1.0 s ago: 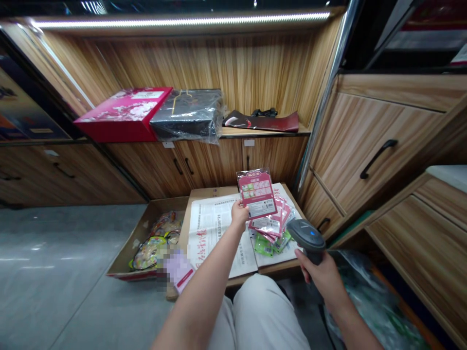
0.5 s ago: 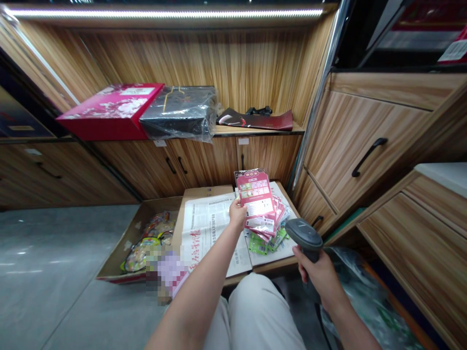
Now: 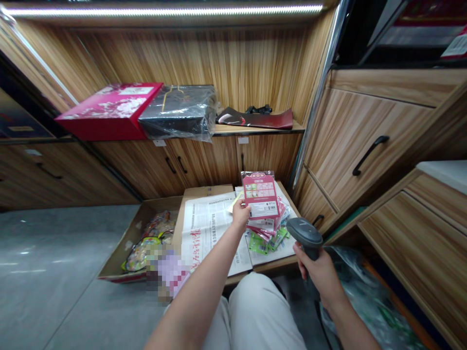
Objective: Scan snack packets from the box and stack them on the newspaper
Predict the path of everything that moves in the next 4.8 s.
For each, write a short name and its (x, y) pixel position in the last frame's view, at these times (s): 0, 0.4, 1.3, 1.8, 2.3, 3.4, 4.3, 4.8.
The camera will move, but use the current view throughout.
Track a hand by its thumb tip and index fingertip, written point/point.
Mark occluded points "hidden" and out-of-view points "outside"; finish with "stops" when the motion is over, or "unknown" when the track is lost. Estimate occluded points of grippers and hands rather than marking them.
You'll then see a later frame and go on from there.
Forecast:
gray barcode scanner: (306, 240) (312, 240) (310, 243) (307, 242) (300, 242) (295, 246) (296, 244) (305, 244)
pink snack packet: (260, 195) (263, 211) (265, 212) (259, 212) (253, 199) (191, 225) stops
left hand: (253, 207)/(250, 203) (249, 216)/(248, 211) (264, 226)/(251, 207) (251, 217)/(244, 210) (251, 214)/(246, 207) (182, 231)/(183, 228) (214, 227)/(214, 225) (254, 227)/(242, 212)
right hand: (292, 244)/(296, 248) (298, 244)/(301, 246) (295, 248)/(301, 253) (291, 249)/(298, 251) (286, 250)/(292, 255) (280, 252)/(287, 255) (283, 250)/(289, 254) (291, 251)/(296, 254)

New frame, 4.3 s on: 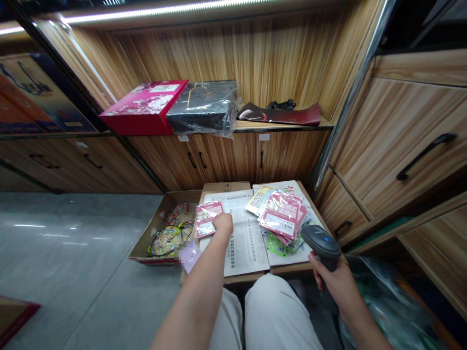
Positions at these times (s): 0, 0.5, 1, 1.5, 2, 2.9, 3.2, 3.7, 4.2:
gray barcode scanner: (323, 248) (333, 250) (326, 246) (323, 247) (324, 250) (318, 251) (320, 250) (331, 249) (330, 248)
pink snack packet: (281, 215) (283, 213) (273, 198) (269, 195) (247, 194) (211, 217) stops
left hand: (232, 221)/(232, 219) (273, 225)/(261, 208) (269, 213)/(264, 207) (264, 211)/(260, 205) (242, 207)/(240, 199) (222, 230)/(221, 221) (226, 228)/(225, 219) (277, 225)/(263, 209) (266, 212)/(261, 208)
right hand: (307, 253)/(313, 257) (317, 254)/(321, 259) (311, 253)/(318, 258) (309, 252)/(314, 262) (307, 255)/(313, 260) (302, 258)/(308, 261) (304, 255)/(310, 260) (314, 257)/(321, 260) (314, 253)/(320, 256)

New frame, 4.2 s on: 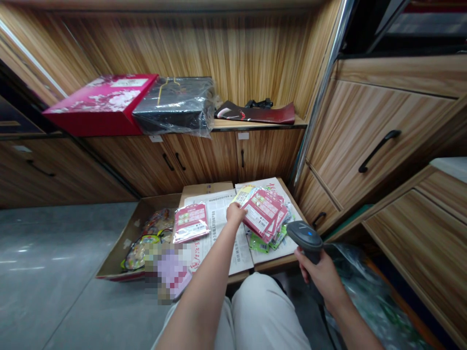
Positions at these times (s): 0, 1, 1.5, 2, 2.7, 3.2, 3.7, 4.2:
pink snack packet: (260, 211) (259, 196) (217, 198) (206, 207) (190, 220) stops
pink snack packet: hidden (260, 218) (260, 218) (260, 218) (260, 218) (260, 218) (263, 209) (244, 190)
left hand: (248, 212)/(244, 209) (255, 216)/(250, 208) (218, 212)/(212, 205) unknown
right hand: (292, 249)/(299, 251) (287, 246)/(292, 253) (287, 251)/(292, 253) (284, 254)/(290, 256) (287, 252)/(292, 254) (300, 248)/(303, 254) (298, 245)/(300, 248) (295, 246)/(294, 248)

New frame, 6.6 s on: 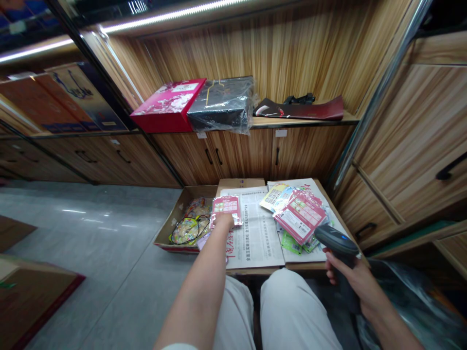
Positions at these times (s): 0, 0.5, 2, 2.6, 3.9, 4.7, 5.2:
gray barcode scanner: (339, 250) (343, 248) (349, 241) (350, 236) (359, 251) (357, 253) (355, 249)
pink snack packet: (298, 216) (298, 216) (287, 192) (287, 189) (238, 194) (226, 211) (222, 211)
left hand: (236, 229)/(232, 220) (266, 211)/(262, 206) (275, 197)/(272, 196) (284, 209)/(280, 200) (235, 208)/(232, 201) (217, 224)/(221, 222) (252, 216)/(253, 212)
right hand: (324, 252)/(324, 251) (330, 251)/(329, 251) (336, 243)/(338, 250) (335, 237)/(338, 243) (340, 250)/(342, 253) (337, 251)/(340, 256) (339, 248)/(343, 258)

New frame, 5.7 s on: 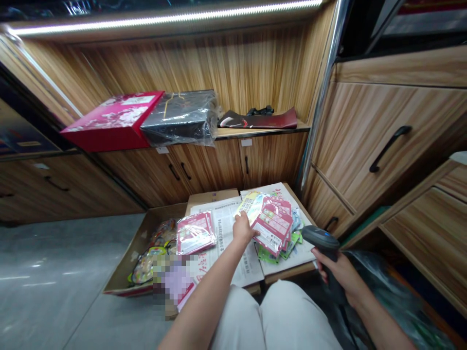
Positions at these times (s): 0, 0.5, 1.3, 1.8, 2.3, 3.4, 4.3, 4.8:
gray barcode scanner: (323, 247) (316, 244) (304, 242) (311, 248) (314, 250) (320, 245) (316, 242) (311, 239)
pink snack packet: (271, 227) (259, 215) (244, 209) (216, 220) (196, 237) (194, 234) stops
pink snack packet: hidden hidden (275, 222) (275, 222) (275, 222) (275, 222) (272, 221) (260, 197)
left hand: (258, 235)/(247, 219) (253, 227)/(248, 224) (240, 228)/(239, 221) (206, 234)/(202, 226) (184, 253)/(186, 243) (272, 229)/(254, 216) (258, 225)/(253, 221) (254, 219)/(247, 217)
right hand: (310, 250)/(316, 258) (303, 247)/(307, 254) (293, 245)/(299, 253) (295, 257)/(305, 260) (297, 257)/(307, 263) (307, 249)/(313, 258) (301, 246)/(308, 248) (296, 243)/(301, 247)

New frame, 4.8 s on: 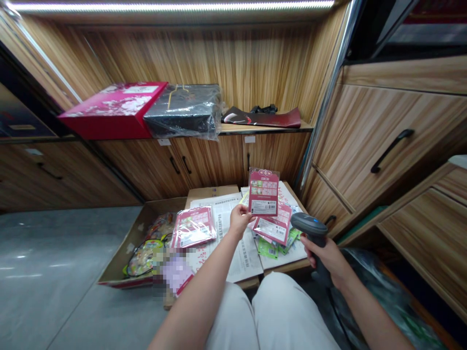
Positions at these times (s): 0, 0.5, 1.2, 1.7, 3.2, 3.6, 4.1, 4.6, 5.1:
gray barcode scanner: (312, 233) (316, 233) (322, 238) (317, 239) (322, 238) (320, 238) (317, 237) (312, 237) (310, 234)
pink snack packet: (263, 192) (265, 191) (222, 195) (193, 229) (194, 225) stops
pink snack packet: (274, 225) (274, 225) (274, 225) (274, 225) (274, 225) (274, 220) (270, 219) (247, 202) (257, 198)
left hand: (256, 214)/(248, 212) (255, 214)/(249, 212) (218, 214)/(211, 214) (179, 248)/(179, 241) (269, 233)/(253, 213) (263, 228)/(248, 215) (254, 220)/(248, 219) (255, 217)/(248, 213) (254, 223)/(252, 210)
right hand: (298, 237)/(302, 241) (301, 235)/(308, 239) (306, 242)/(312, 246) (300, 249)/(308, 249) (308, 240)/(315, 249) (306, 242)/(313, 248) (305, 239)/(310, 246) (299, 239)/(303, 245) (296, 238)/(303, 244)

